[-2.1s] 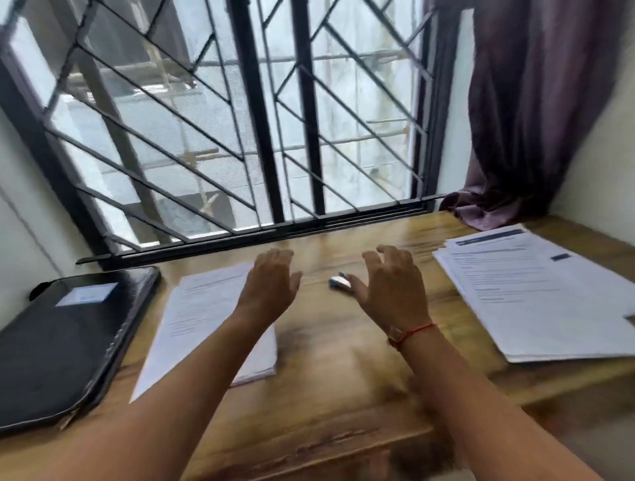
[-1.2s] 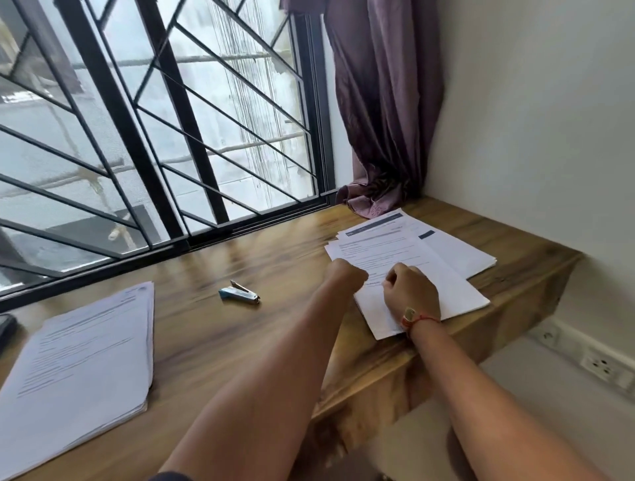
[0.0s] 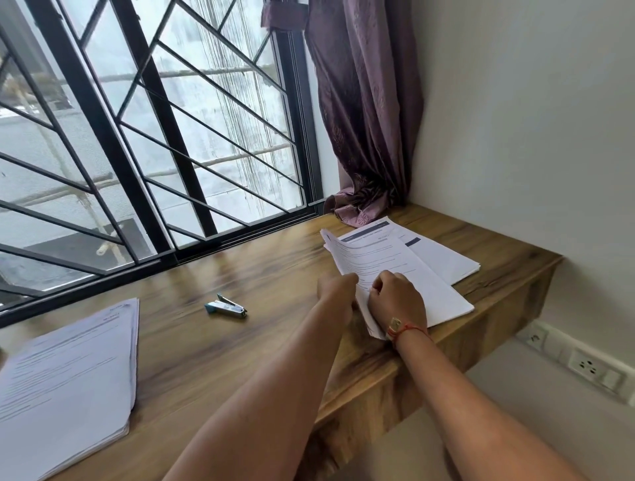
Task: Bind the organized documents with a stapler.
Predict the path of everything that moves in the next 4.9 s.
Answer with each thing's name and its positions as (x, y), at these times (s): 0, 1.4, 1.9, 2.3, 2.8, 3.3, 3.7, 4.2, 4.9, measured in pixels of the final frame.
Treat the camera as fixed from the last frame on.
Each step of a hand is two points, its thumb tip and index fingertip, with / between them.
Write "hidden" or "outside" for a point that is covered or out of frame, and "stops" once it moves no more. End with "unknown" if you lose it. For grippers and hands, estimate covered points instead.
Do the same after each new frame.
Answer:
printed sheets with light gray header: (395, 282) (40, 315) (24, 296) (49, 306) (46, 300) (57, 299) (47, 298) (52, 306) (47, 310)
left hand: (357, 283)/(350, 280) outside outside (10, 330)/(10, 321) (26, 332)/(12, 328) (48, 347)/(36, 338) (33, 342)/(33, 326) (36, 349)/(34, 334) (24, 343)/(32, 331)
right hand: (373, 282)/(376, 284) (164, 295)/(165, 272) (149, 279)/(162, 266) (162, 281)/(176, 276) (163, 283)/(173, 279) (174, 298)/(179, 290) (173, 283)/(172, 278) (173, 290)/(178, 281) (167, 277)/(169, 278)

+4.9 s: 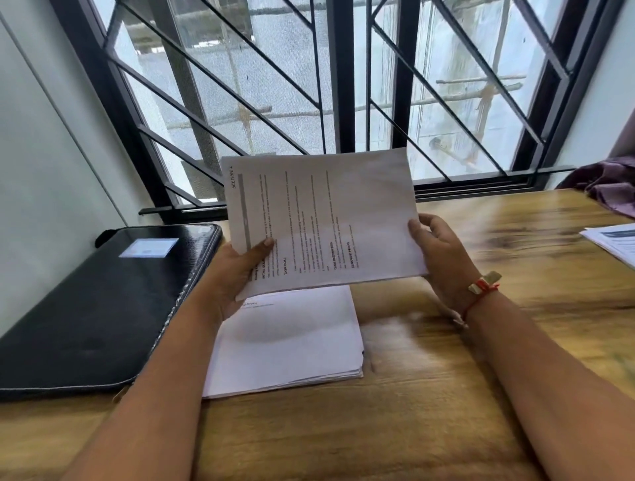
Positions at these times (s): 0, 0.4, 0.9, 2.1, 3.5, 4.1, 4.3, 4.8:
printed sheets with light gray header: (322, 220) (319, 198) (348, 206) (309, 213) (320, 201) stops
small teal and silver stapler: hidden (450, 273) (450, 273) (440, 267) (373, 262) (365, 268) stops
left hand: (272, 244)/(274, 235) (286, 234)/(282, 228) (308, 243)/(314, 236) (286, 241)/(289, 231) (298, 237)/(293, 226) stops
right hand: (410, 219)/(404, 219) (367, 238)/(343, 254) (359, 257)/(355, 259) (422, 275)/(459, 273) (346, 258)/(348, 260) (334, 277)/(335, 268) (334, 278)/(337, 268) (333, 272)/(335, 266)

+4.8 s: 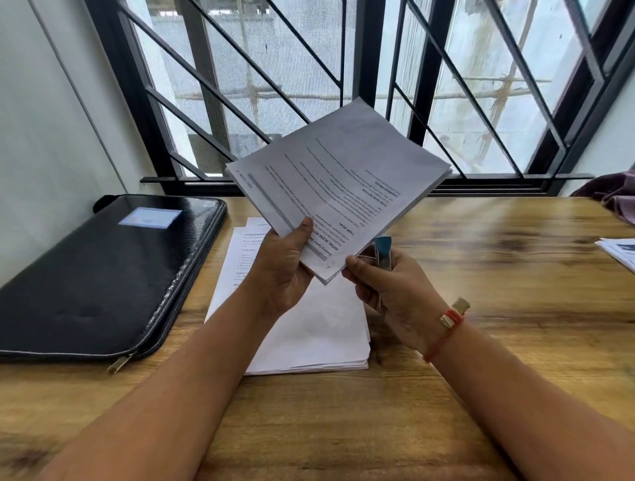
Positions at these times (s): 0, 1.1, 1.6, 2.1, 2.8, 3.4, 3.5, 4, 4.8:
printed sheets with light gray header: (335, 186) (334, 181) (323, 175) (336, 183) (344, 187) (346, 188) (345, 187) (344, 179) (326, 177)
small teal and silver stapler: (382, 257) (379, 261) (367, 281) (372, 279) (373, 276) (346, 301) (347, 302) (350, 295) (430, 250)
right hand: (347, 259)/(347, 253) (335, 266)/(342, 252) (357, 240)/(341, 270) (356, 244)/(346, 264) (362, 241)/(354, 261) (336, 266)/(317, 288) (336, 267)/(317, 288) (340, 265)/(326, 284) (410, 251)/(425, 258)

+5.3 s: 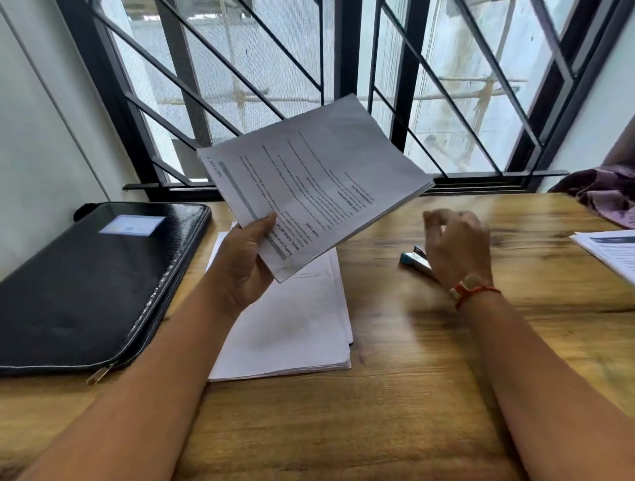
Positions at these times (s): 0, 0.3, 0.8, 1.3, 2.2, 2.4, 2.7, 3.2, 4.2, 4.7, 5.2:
printed sheets with light gray header: (311, 183) (319, 200) (321, 213) (289, 266) (277, 306) (277, 303) (277, 302) stops
printed sheets with two black bands: (612, 250) (612, 250) (612, 250) (612, 250) (612, 250) (612, 250) (612, 250) (612, 250) outside outside outside
left hand: (275, 218)/(279, 204) (245, 221)/(258, 209) (174, 178)/(249, 188) (223, 233)/(235, 224) (226, 263)/(216, 246) (224, 260)/(216, 241) (220, 262)/(217, 251) (308, 240)/(297, 218) outside outside outside
right hand: (428, 211)/(433, 221) (492, 178)/(412, 195) (375, 243)/(374, 218) (370, 226)/(343, 243) (331, 296)/(332, 279) (331, 295)/(336, 281) (330, 292)/(338, 273) (378, 273)/(409, 228) outside outside outside

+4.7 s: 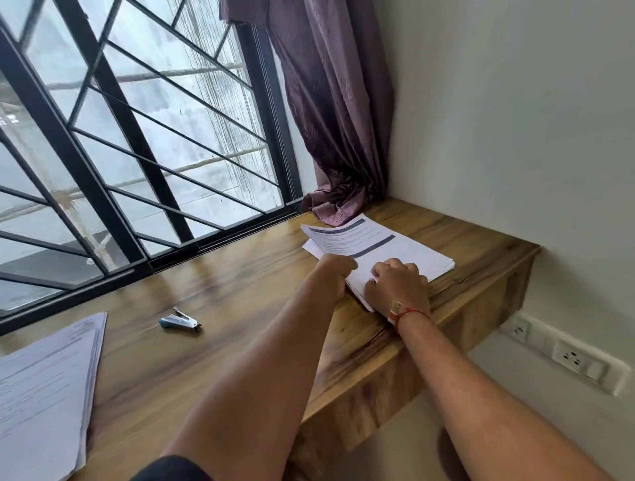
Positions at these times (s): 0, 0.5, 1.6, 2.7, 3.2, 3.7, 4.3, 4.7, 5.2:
printed sheets with two black bands: (379, 253) (374, 252) outside outside outside outside outside outside outside
left hand: (356, 271)/(352, 264) (350, 273)/(345, 263) outside outside outside outside outside outside outside
right hand: (373, 276)/(374, 268) (366, 274)/(370, 271) (148, 362)/(152, 333) (127, 365)/(153, 339) (151, 362)/(158, 354) (155, 363)/(168, 340) (145, 365)/(147, 359) (151, 363)/(155, 361) (169, 350)/(171, 335)

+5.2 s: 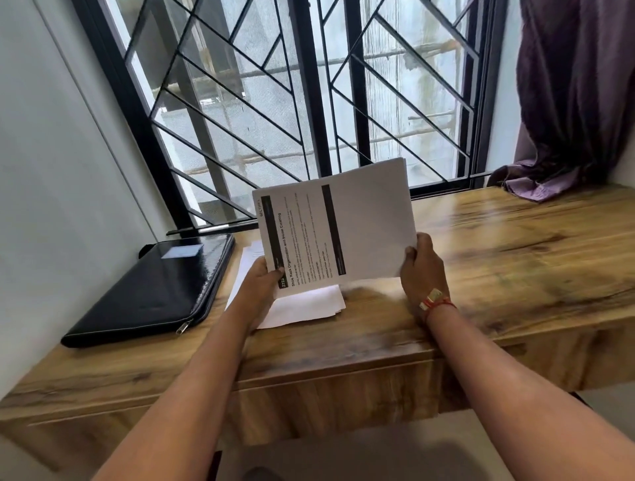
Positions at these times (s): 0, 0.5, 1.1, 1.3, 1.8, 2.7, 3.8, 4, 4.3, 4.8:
printed sheets with two black bands: (336, 227) (339, 230) (337, 239) (335, 230) (332, 230) (296, 255) (300, 252) (299, 248) (317, 230) (365, 241)
small teal and silver stapler: hidden hidden hidden hidden hidden (387, 244) (334, 288) (328, 284) (349, 269) (403, 270)
left hand: (280, 272)/(289, 257) (279, 264)/(283, 258) (275, 264)/(283, 266) (276, 262)/(281, 251) (289, 270)/(288, 258) (262, 281)/(258, 275) (264, 278)/(257, 268) (266, 275)/(260, 267) (282, 265)/(276, 254) (333, 271)/(327, 263)
right hand: (413, 248)/(412, 240) (411, 250)/(411, 240) (410, 254)/(405, 241) (410, 251)/(407, 239) (403, 253)/(406, 244) (391, 261)/(396, 244) (317, 281)/(315, 283) (301, 286)/(309, 293) (324, 271)/(328, 273) (376, 274)/(381, 277)

